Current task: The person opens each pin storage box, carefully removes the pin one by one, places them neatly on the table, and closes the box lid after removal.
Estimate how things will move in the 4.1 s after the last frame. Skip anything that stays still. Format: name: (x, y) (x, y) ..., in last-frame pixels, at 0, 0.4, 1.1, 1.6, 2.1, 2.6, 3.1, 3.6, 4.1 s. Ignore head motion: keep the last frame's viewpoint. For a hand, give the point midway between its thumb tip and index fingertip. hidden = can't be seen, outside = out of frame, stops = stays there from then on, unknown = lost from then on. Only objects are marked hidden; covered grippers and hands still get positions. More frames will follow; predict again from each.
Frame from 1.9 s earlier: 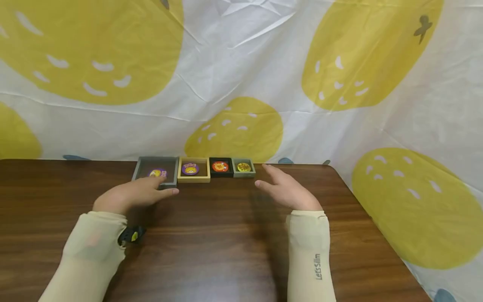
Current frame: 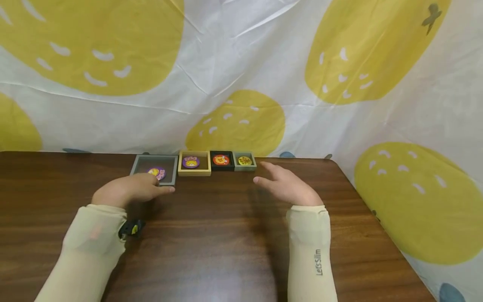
large gray hinged display box with clear panels: (154, 169) (153, 177) (147, 191) (148, 191) (149, 190) (149, 190) (151, 192) (158, 193) (162, 193)
round purple and yellow pin: (156, 174) (157, 180) (153, 197) (154, 193) (154, 194) (154, 195) (157, 196) (164, 197) (169, 197)

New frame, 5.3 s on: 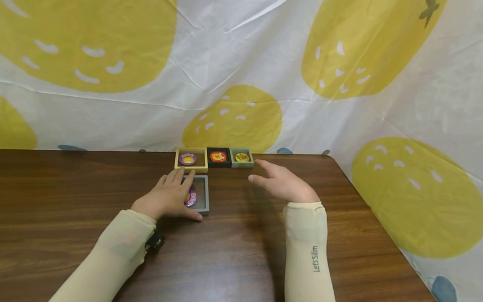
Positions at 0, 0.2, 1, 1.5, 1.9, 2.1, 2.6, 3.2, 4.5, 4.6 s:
large gray hinged display box with clear panels: (186, 194) (187, 194) (190, 194) (194, 190) (194, 191) (193, 191) (195, 190) stops
round purple and yellow pin: (190, 198) (191, 198) (193, 199) (195, 195) (196, 195) (196, 195) (199, 192) (197, 191) hidden hidden
right hand: (248, 166) (247, 166) (239, 171) (225, 180) (210, 188) (209, 187) (208, 184) (202, 182) (201, 167) (201, 166)

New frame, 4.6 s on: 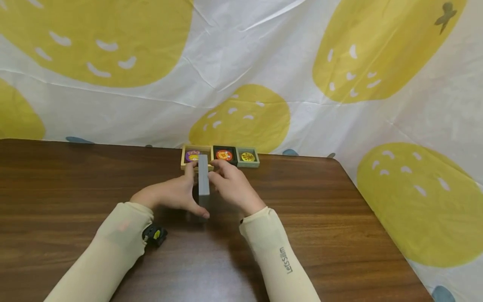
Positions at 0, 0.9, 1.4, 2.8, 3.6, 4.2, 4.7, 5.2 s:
large gray hinged display box with clear panels: (203, 187) (205, 188) (210, 192) (208, 191) (209, 192) (210, 193) stops
left hand: (203, 181) (209, 173) (216, 180) (213, 181) stops
right hand: (208, 165) (208, 167) (213, 170) (210, 178) (211, 176) (211, 174) (215, 175) (219, 175)

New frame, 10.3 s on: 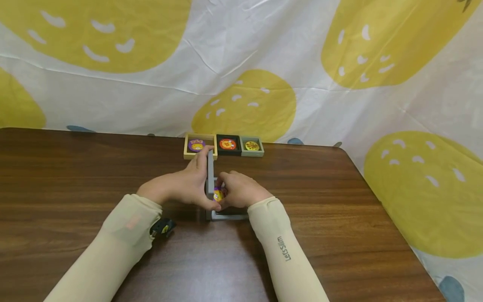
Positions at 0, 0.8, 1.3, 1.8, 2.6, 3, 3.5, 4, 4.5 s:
round purple and yellow pin: (219, 195) (223, 193) (238, 183) (251, 177) (272, 172) (282, 170) (306, 167) (302, 169) (301, 178)
right hand: (216, 194) (222, 192) (234, 184) (245, 179) (264, 173) (273, 171) (297, 167) (295, 170) (293, 178)

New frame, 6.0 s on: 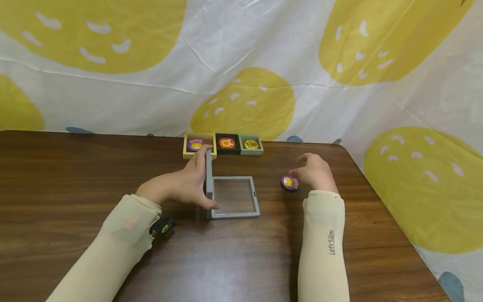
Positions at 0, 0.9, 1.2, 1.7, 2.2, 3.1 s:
round purple and yellow pin: (290, 182) hidden hidden (313, 177) stops
right hand: (285, 168) (290, 176) (286, 170) (256, 185) (251, 188) unknown

